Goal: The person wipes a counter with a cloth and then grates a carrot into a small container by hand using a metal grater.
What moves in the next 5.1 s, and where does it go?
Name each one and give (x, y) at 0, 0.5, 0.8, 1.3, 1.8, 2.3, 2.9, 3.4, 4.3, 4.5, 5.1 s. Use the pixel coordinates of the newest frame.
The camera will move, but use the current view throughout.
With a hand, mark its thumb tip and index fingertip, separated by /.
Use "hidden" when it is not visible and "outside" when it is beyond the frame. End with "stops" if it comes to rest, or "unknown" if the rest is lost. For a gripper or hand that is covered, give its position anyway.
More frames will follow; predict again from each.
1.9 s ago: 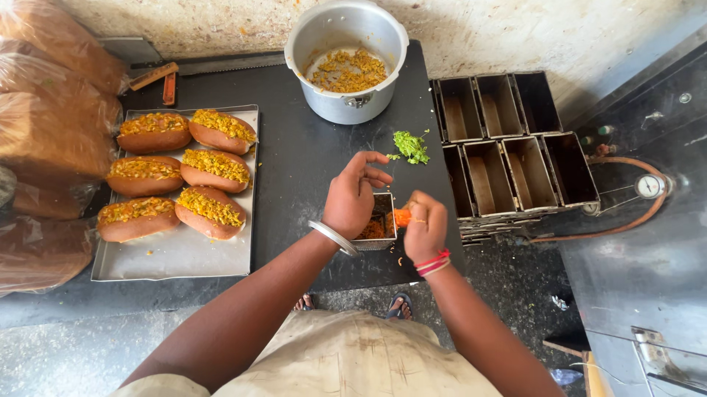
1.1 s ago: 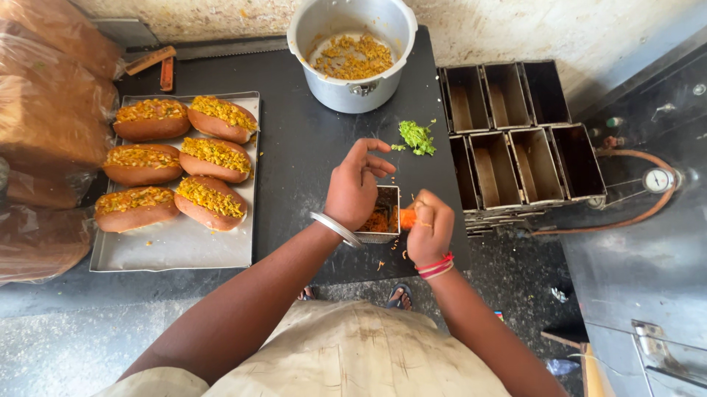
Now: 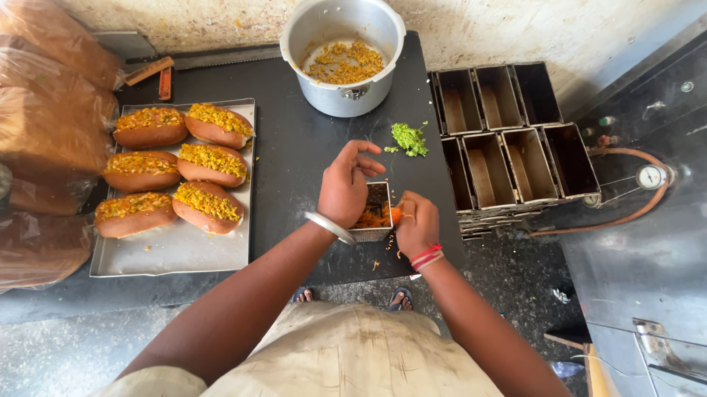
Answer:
orange carrot piece: (397, 215) (395, 210) (397, 204) (395, 200) (395, 198) (392, 201) (400, 199) (404, 208) (403, 201) (400, 207) (405, 202)
left hand: (351, 173)/(374, 151) (349, 173)/(372, 152) (351, 172)/(373, 150) (346, 169)/(367, 148) (345, 170)/(366, 145) (345, 169)/(366, 148) (343, 169)/(364, 144) (345, 171)/(367, 149) (348, 170)/(370, 157) (348, 169)/(368, 159) (352, 170)/(373, 167)
right hand: (408, 199)/(404, 212) (404, 196)/(400, 209) (399, 190)/(401, 204) (403, 186)/(400, 201) (398, 181)/(399, 200) (385, 193)/(394, 202) (399, 202)/(400, 180) (406, 199)/(403, 192) (419, 181)/(409, 194) (413, 186)/(403, 206) (416, 186)/(403, 207)

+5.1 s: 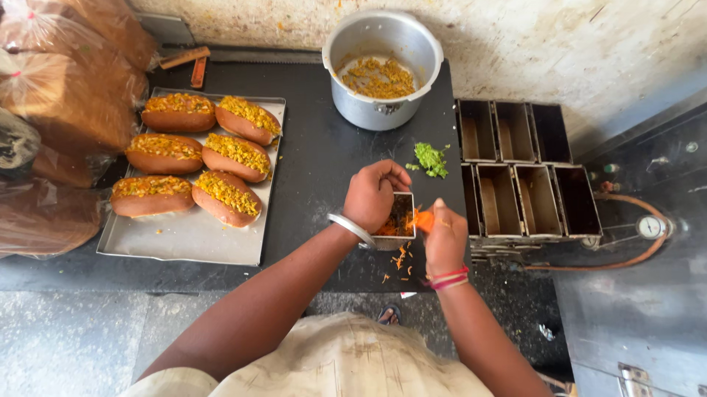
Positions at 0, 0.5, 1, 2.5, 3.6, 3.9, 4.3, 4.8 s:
orange carrot piece: (424, 221) (419, 221) (419, 221) (417, 224) (413, 215) stops
right hand: (437, 206)/(421, 225) (425, 207)/(419, 226) (429, 203)/(420, 222) (426, 206)/(420, 223) (420, 197)/(418, 217) (420, 201)/(415, 213) (421, 196)/(421, 214) (417, 207)/(419, 205)

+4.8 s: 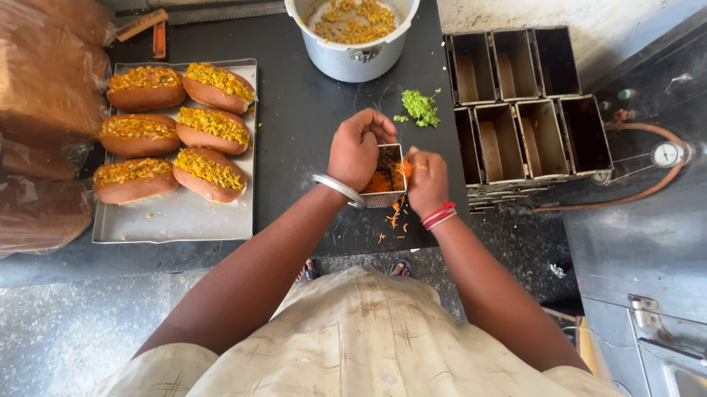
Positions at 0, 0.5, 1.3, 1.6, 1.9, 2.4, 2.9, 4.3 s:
orange carrot piece: (407, 169) (411, 172) (435, 161) (417, 174) (416, 173) (421, 171) (416, 168) (409, 175)
right hand: (410, 161)/(412, 159) (417, 157)/(410, 157) (436, 170)/(437, 146) (414, 174)/(413, 155) (419, 172)/(417, 156) (425, 173)/(415, 160) (431, 170)/(423, 156) (408, 171)/(402, 159)

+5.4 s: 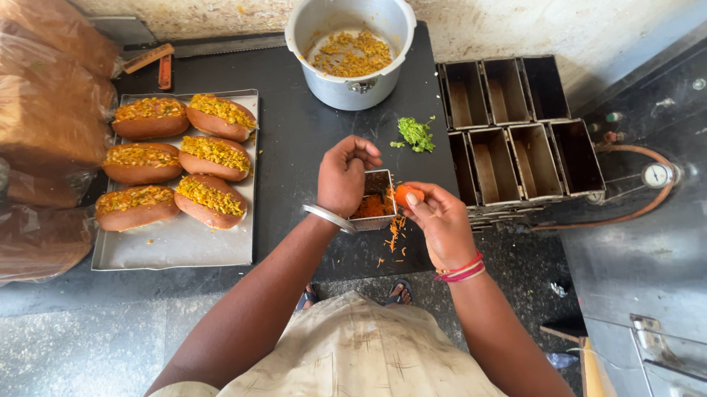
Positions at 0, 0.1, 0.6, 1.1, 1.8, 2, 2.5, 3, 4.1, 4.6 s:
right hand: (412, 196)/(406, 187) (408, 198)/(403, 183) (407, 199)/(399, 184) (402, 198)/(399, 183) (408, 199)/(399, 186) (407, 198)/(396, 187) (406, 195)/(397, 183) (394, 202)/(393, 188) (393, 196)/(387, 183) (406, 196)/(401, 185)

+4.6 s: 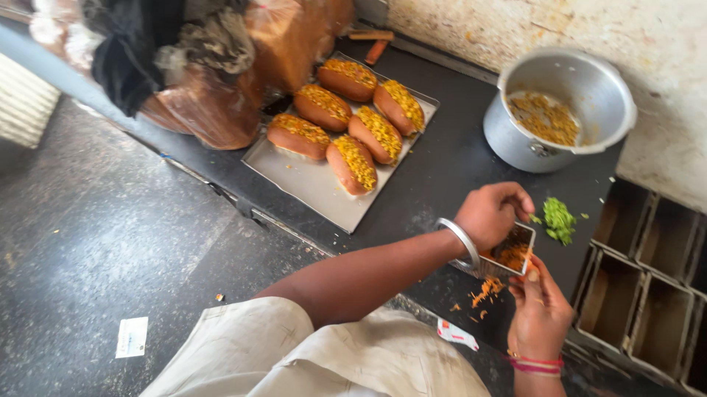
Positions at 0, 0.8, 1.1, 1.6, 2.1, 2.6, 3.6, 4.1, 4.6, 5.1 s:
right hand: (534, 273)/(532, 259) (555, 275)/(557, 255) (552, 270)/(549, 250) (534, 270)/(535, 255) (541, 274)/(543, 258) (542, 271)/(541, 253) (533, 265)/(531, 250) (526, 272)/(539, 256) (528, 276)/(545, 258) (521, 272)/(529, 259)

